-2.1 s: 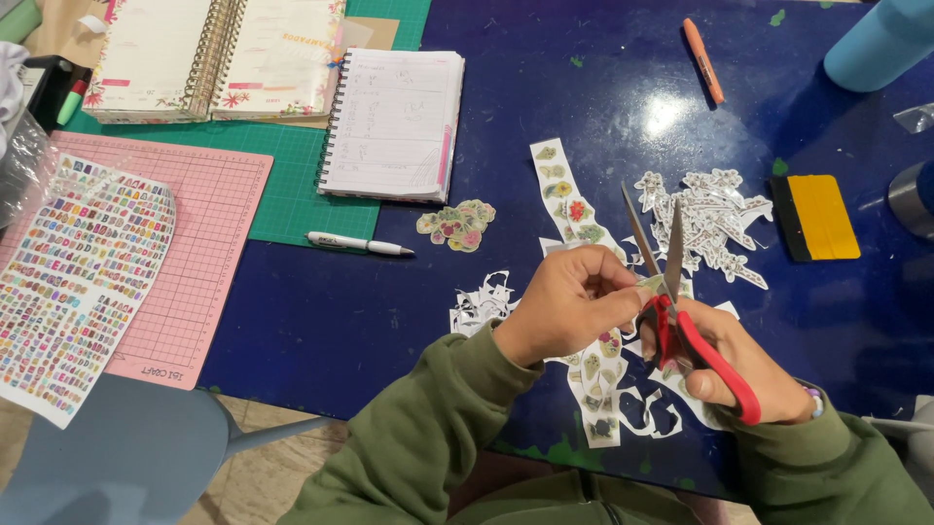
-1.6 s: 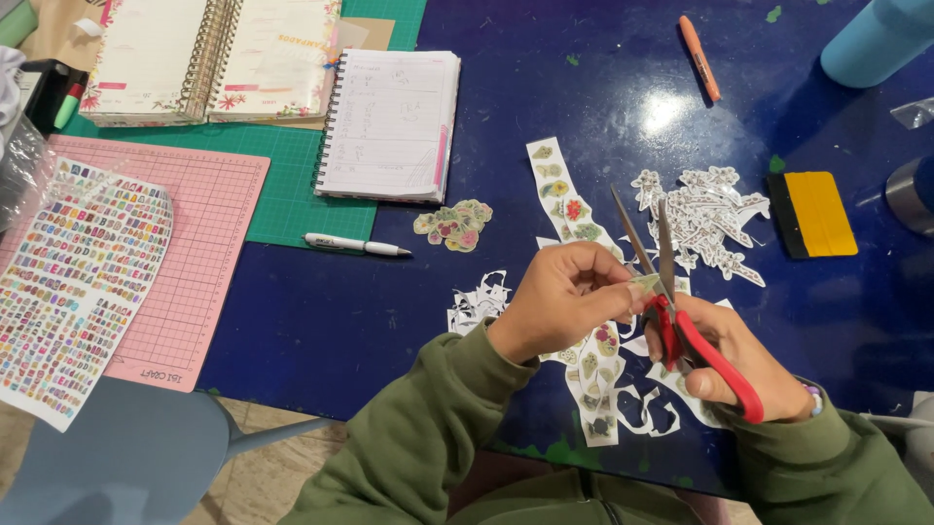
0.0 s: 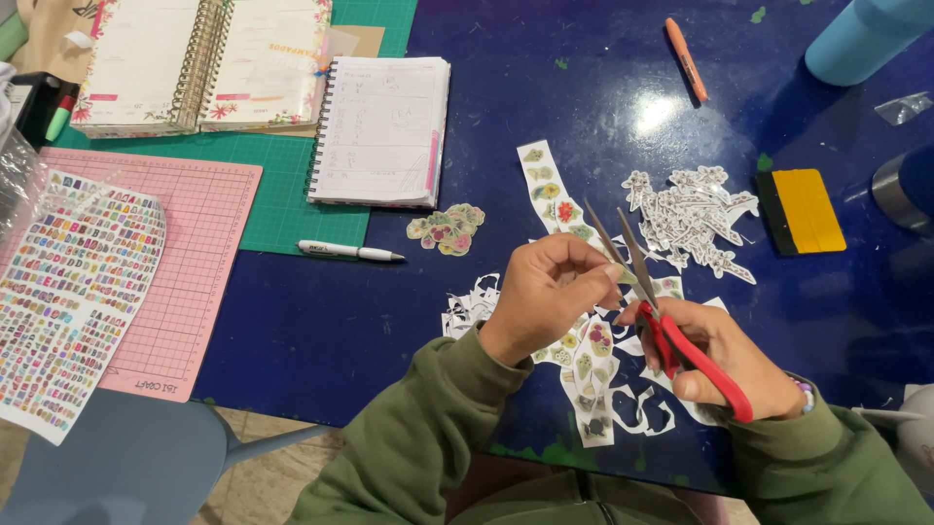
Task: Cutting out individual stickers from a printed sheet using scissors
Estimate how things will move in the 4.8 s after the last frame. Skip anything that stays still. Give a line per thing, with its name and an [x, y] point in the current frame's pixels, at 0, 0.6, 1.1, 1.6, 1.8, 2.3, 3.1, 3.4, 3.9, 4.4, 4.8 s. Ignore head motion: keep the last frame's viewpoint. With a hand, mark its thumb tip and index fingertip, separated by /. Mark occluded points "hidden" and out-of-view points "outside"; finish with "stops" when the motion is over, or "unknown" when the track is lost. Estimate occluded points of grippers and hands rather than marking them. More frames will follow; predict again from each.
red-handled scissors: [652, 311] [650, 311] [651, 310] [649, 308] [674, 292] [694, 278] [787, 255] [780, 250] [722, 284] [677, 298] [669, 297]
small pale green sticker: [623, 274] [620, 273] [620, 271] [606, 257] [517, 201] [445, 219] hidden hidden hidden hidden hidden
short strip of floral stickers: [563, 344] [563, 344] [563, 344] [563, 344] [563, 344] [563, 344] [586, 349] [591, 347] [671, 255] [700, 244] [691, 234]
purple flower sticker: [598, 337] [598, 337] [598, 337] [598, 337] [598, 337] [598, 337] [609, 349] [614, 340] [611, 241] [656, 259] [648, 257]
left hand: [618, 272]/[607, 277] [615, 268]/[603, 273] [616, 271]/[607, 273] [606, 262]/[597, 264] [509, 202]/[503, 190] [453, 222]/[450, 217] [602, 382]/[602, 331] [613, 341]/[600, 330] [619, 247]/[610, 237] [652, 271]/[633, 271] [645, 269]/[626, 272]
right hand: [684, 387]/[622, 324] [675, 385]/[620, 329] [673, 380]/[624, 327] [670, 379]/[623, 328] [689, 368]/[638, 309] [692, 342]/[651, 296] [793, 292]/[716, 263] [780, 292]/[712, 263] [725, 359]/[664, 287] [679, 382]/[633, 320] [667, 370]/[633, 325]

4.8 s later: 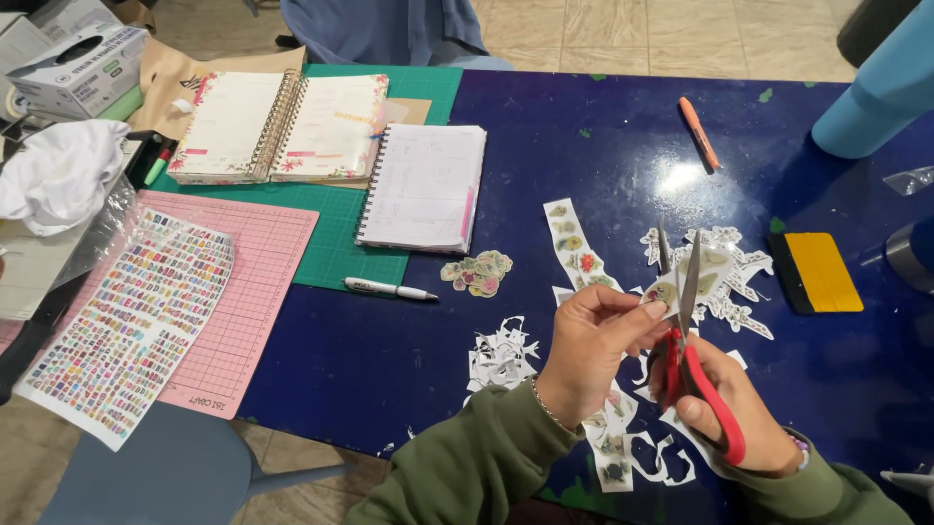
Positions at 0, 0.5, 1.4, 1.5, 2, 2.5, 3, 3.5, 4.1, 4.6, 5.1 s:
short strip of floral stickers: [698, 276] [695, 275] [698, 290] [697, 291] [658, 339] stops
purple flower sticker: [660, 296] [657, 297] [649, 296] [646, 298] [651, 306] [658, 316] [656, 315] [655, 313] [654, 312] [646, 306] [647, 306]
left hand: [657, 308]/[639, 310] [657, 306]/[645, 311] [638, 300]/[626, 299] [638, 301]/[627, 299] [641, 310]/[630, 302] [651, 322]/[639, 316] [650, 323]/[637, 316] [650, 320]/[635, 311] [647, 317]/[633, 307] [637, 308]/[630, 296] [639, 308]/[630, 292]
right hand: [679, 402]/[648, 362] [685, 400]/[644, 352] [681, 414]/[648, 371] [678, 415]/[646, 371] [690, 433]/[639, 357] [682, 428]/[641, 353] [679, 428]/[643, 362] [678, 422]/[644, 364] stops

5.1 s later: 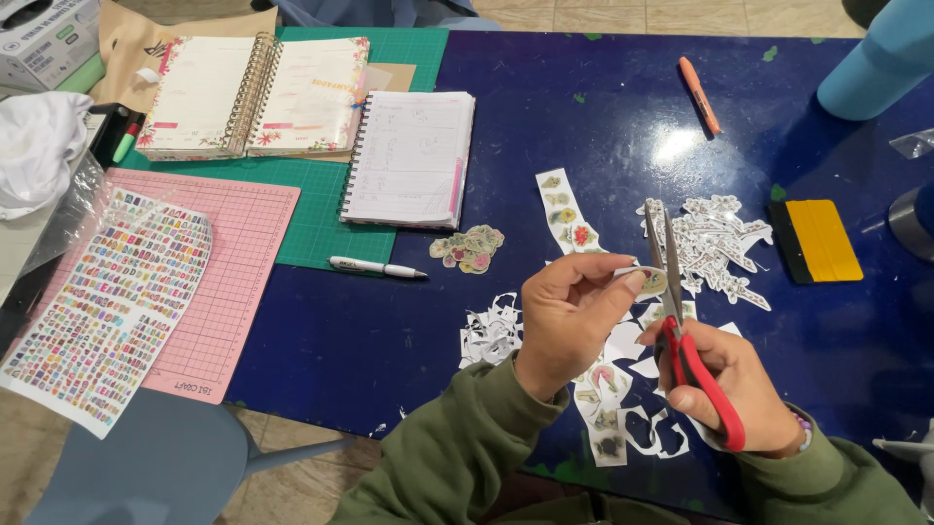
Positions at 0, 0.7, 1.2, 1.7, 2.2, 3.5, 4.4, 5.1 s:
left hand: [639, 282]/[629, 266] [650, 291]/[634, 264] [663, 307]/[644, 282] [650, 294]/[638, 278] [642, 289]/[627, 271] [642, 287]/[627, 273] [651, 294]/[637, 278] [651, 293]/[639, 278]

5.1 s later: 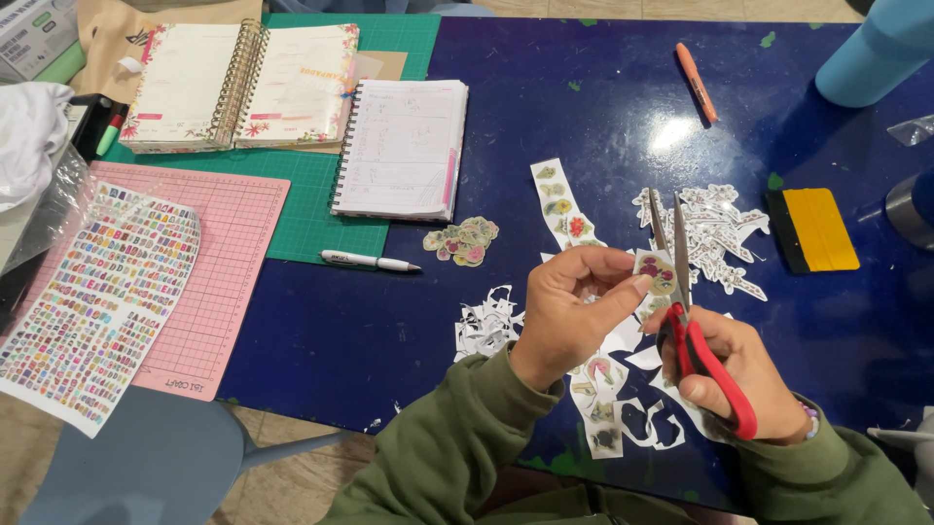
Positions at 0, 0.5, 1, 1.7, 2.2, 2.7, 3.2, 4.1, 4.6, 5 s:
purple flower sticker: [655, 274] [642, 268] [637, 273] [653, 278] [654, 279] [659, 281] [663, 282] [667, 287] [656, 286] [651, 286]
left hand: [648, 283]/[636, 268] [631, 272]/[619, 256] [628, 269]/[623, 258] [642, 278]/[638, 266] [642, 282]/[635, 270] [644, 282]/[642, 274] [650, 284]/[648, 276] [653, 289]/[652, 282] [642, 282]/[641, 273] [635, 277]/[633, 268]

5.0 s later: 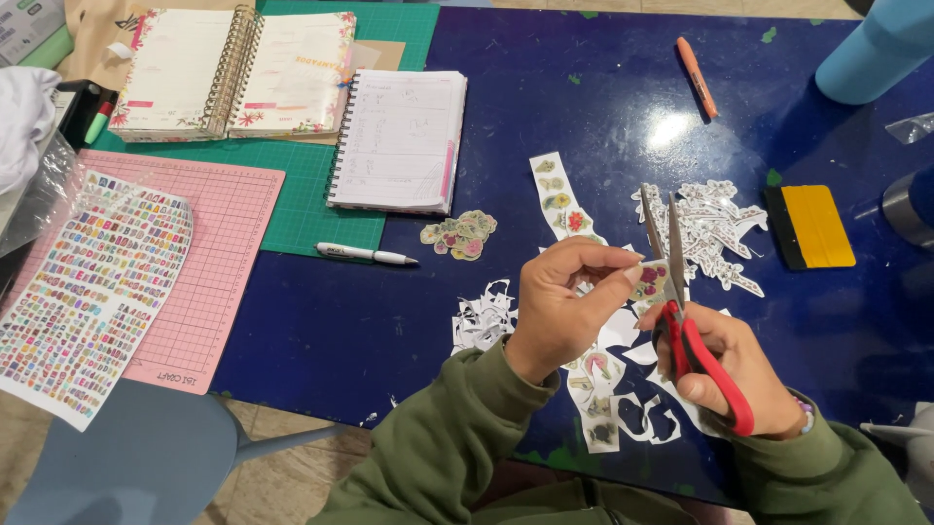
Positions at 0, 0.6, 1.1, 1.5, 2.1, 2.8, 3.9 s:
left hand: [635, 271]/[634, 262] [656, 290]/[646, 265] [668, 296]/[652, 269] [653, 290]/[644, 268] [640, 275]/[631, 257] [639, 275]/[628, 255] [642, 276]/[629, 263]
right hand: [688, 385]/[643, 330] [682, 384]/[643, 331] [689, 390]/[659, 351] [693, 391]/[644, 330] [686, 393]/[644, 335] stops

